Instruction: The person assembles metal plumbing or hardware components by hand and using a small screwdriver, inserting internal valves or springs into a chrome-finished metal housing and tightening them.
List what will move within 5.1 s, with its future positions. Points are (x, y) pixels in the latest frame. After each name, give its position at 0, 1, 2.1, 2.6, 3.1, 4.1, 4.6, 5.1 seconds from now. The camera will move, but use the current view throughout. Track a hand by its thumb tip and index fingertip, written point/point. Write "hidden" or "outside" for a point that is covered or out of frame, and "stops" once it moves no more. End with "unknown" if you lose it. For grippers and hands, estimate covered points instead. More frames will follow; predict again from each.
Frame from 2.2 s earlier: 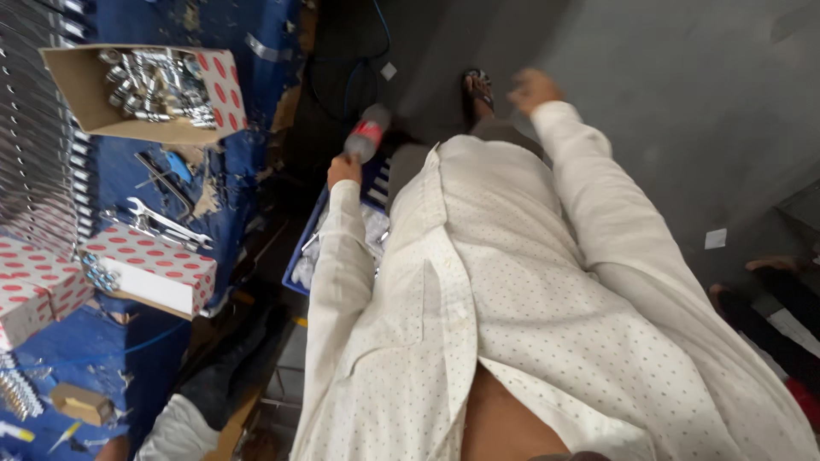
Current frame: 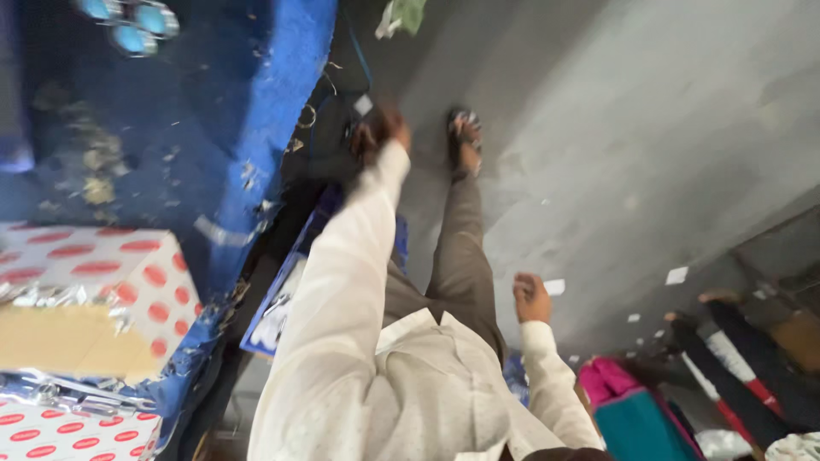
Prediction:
dark L-shaped hex key: outside outside outside outside outside outside outside (72, 445)
left hand: outside outside outside outside outside (109, 445)/outside (22, 431)/outside outside
right hand: (512, 269)/(520, 258) outside outside outside outside outside outside (53, 402)/(47, 415)

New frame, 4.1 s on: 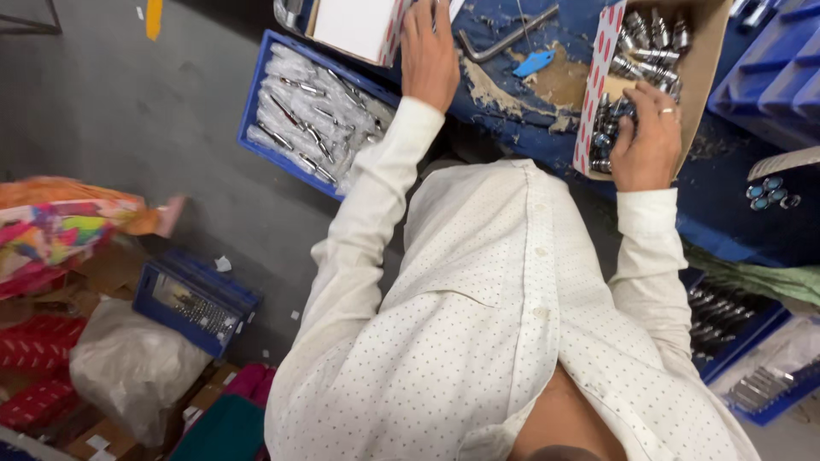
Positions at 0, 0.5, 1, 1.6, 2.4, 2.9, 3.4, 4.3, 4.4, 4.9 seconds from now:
chrome faucet body: hidden outside (415, 147) (460, 164) (559, 207) (512, 237) (574, 157) (538, 130) (540, 140) (605, 222)
dark L-shaped hex key: (507, 38) (507, 38) (491, 45) (600, 43) (597, 150) (538, 190) (680, 166) (646, 151) (648, 124) (643, 129)
left hand: (440, 45)/(438, 7) outside (423, 122)/(431, 123) (490, 127)/(510, 96) (551, 135)/(548, 124) (512, 140)/(527, 117) (638, 153)/(634, 164) (614, 142)/(628, 92) (620, 137)/(610, 59) (593, 147)/(585, 119)
right hand: (629, 122)/(628, 96) (603, 89)/(599, 74) (507, 33)/(501, 27) (605, 47)/(598, 45) (572, 155)/(592, 134) (536, 146)/(521, 164) (694, 160)/(708, 150) (670, 156)/(661, 127) (673, 148)/(645, 96) (628, 151)/(595, 169)

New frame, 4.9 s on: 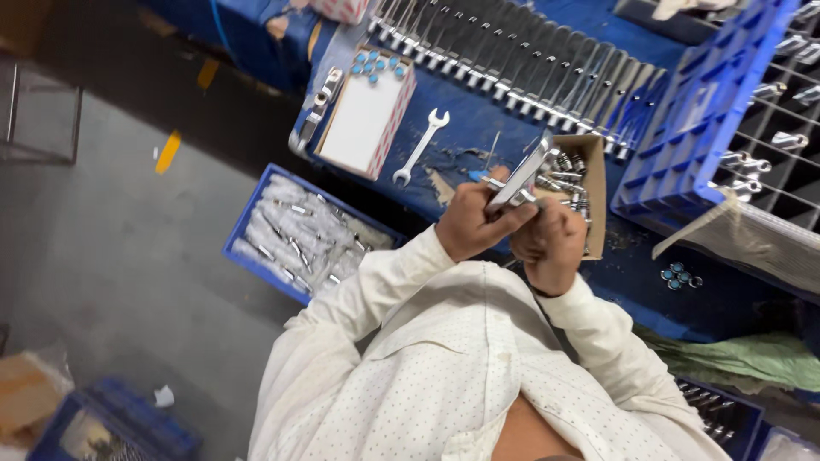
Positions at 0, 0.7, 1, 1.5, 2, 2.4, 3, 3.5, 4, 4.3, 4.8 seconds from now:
chrome faucet body: (519, 177) (515, 152) (528, 163) (547, 222) (521, 153) (510, 197) (534, 163) (522, 184) (465, 188) (485, 193) (487, 211)
dark L-shaped hex key: (567, 183) (550, 192) (503, 249) (558, 219) (626, 182) (541, 223) (590, 189) (540, 226) (548, 222) (519, 216) (520, 235)
left hand: (531, 210)/(524, 195) (531, 188)/(513, 194) (523, 194)/(500, 165) (524, 207)/(519, 184) (529, 157)/(520, 187) (518, 201)/(497, 232) (563, 194)/(544, 183) (530, 207)/(514, 182) (464, 187)/(474, 217) (491, 203)/(485, 235) (500, 221)/(491, 250)
right hand: (558, 215)/(538, 234) (535, 201)/(539, 206) (541, 183)/(524, 211) (542, 224)/(534, 223) (605, 189)/(631, 196) (545, 223)/(556, 207) (574, 199)/(581, 186) (567, 205)/(546, 242) (527, 222)/(546, 221) (511, 228)/(525, 214) (521, 230)/(527, 227)

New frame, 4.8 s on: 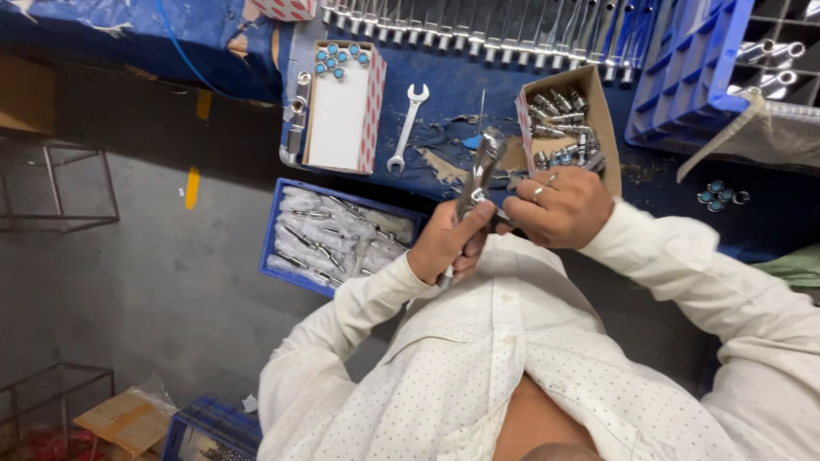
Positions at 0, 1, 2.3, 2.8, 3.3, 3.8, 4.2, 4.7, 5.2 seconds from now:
chrome faucet body: (473, 199) (487, 181) (370, 193) (362, 197) (315, 219) (462, 184) (647, 192) outside outside
dark L-shaped hex key: (515, 215) (540, 191) (390, 194) (384, 197) (396, 181) (535, 126) (756, 168) outside outside
left hand: (487, 208)/(487, 237) (509, 205)/(498, 210) (384, 213)/(380, 207) (376, 212)/(369, 204) (330, 228)/(331, 221) (455, 222)/(464, 208) (609, 217)/(631, 177) (777, 248)/(819, 212) (760, 261)/(783, 236)
right hand: (515, 209)/(519, 206) (527, 189)/(550, 195) (398, 197)/(406, 211) (389, 199)/(391, 212) (391, 184)/(398, 194) (499, 164)/(499, 149) (688, 195)/(694, 169) outside outside

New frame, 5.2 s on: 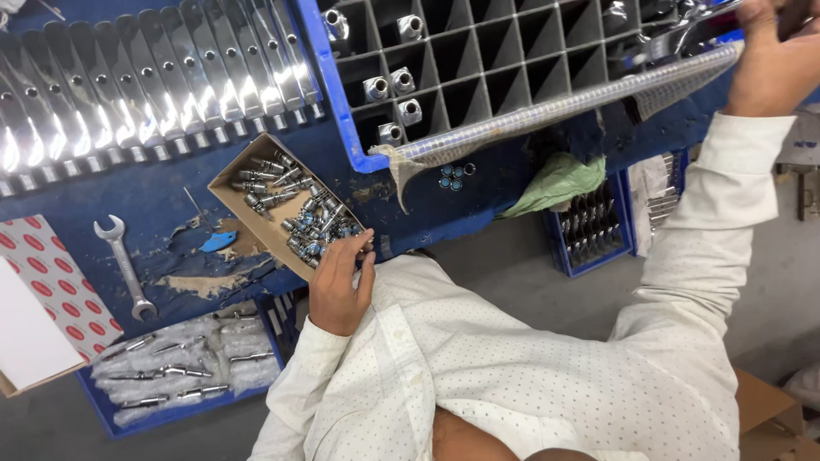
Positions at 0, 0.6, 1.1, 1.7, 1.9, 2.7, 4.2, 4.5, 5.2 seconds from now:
chrome faucet body: hidden hidden hidden hidden hidden hidden (108, 358) (156, 336) (177, 338)
dark L-shaped hex key: (645, 102) (737, 35) (426, 239) (225, 304) (222, 278) (142, 276) stops
small blue-handled screwdriver: (218, 241) (218, 241) (218, 241) (218, 241) (218, 241) (218, 241) (218, 241) (234, 263) (275, 322)
left hand: (372, 255)/(369, 231) (371, 249)/(370, 225) (326, 267)/(324, 254) (242, 285)/(247, 264) (213, 264)/(216, 248) (242, 272)/(229, 256) (78, 376)/(106, 327) (127, 354)/(137, 306) (146, 354)/(212, 319)
right hand: (748, 15)/(763, 7) (694, 57)/(703, 43) (496, 264)/(490, 213) (253, 314)/(224, 294) (256, 303)/(237, 292) (433, 81)/(422, 78) (207, 294)/(202, 294) unknown

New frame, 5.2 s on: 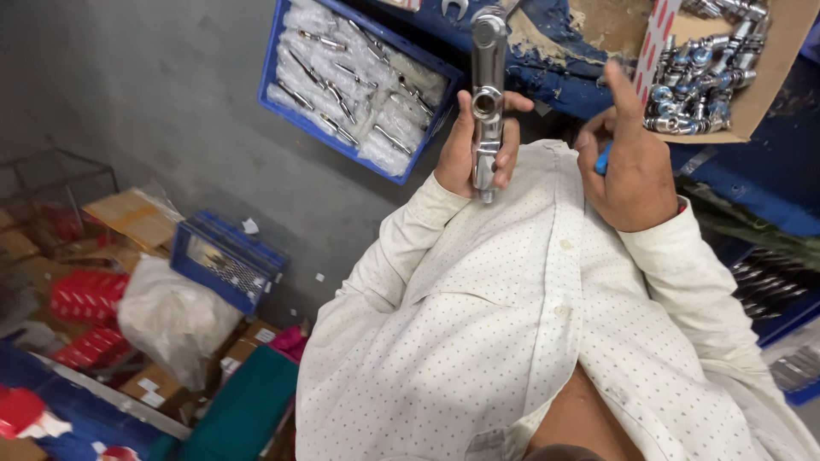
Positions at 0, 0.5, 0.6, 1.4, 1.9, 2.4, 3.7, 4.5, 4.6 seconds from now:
chrome faucet body: (487, 104) (483, 102) (486, 104) (489, 121) (508, 140) (508, 135) (504, 148) (518, 160) (520, 161)
small blue-handled screwdriver: (603, 158) (582, 189) (569, 181) (551, 148) (591, 193) (560, 174) (554, 185) (577, 188) (576, 194)
left hand: (456, 96)/(526, 110) (458, 105)/(501, 118) (463, 108)/(503, 118) (473, 112)/(496, 141) (490, 113)/(509, 163) (493, 108)/(507, 161) (491, 120)/(497, 174) (509, 131)/(505, 185) (511, 134)/(508, 187)
right hand: (591, 139)/(619, 78) (553, 161)/(541, 128) (544, 156)/(532, 126) (528, 135)/(525, 123) (552, 170)/(553, 157) (535, 157)/(537, 152) (531, 170)/(528, 156) (543, 177)/(540, 163) (544, 179)/(544, 165)

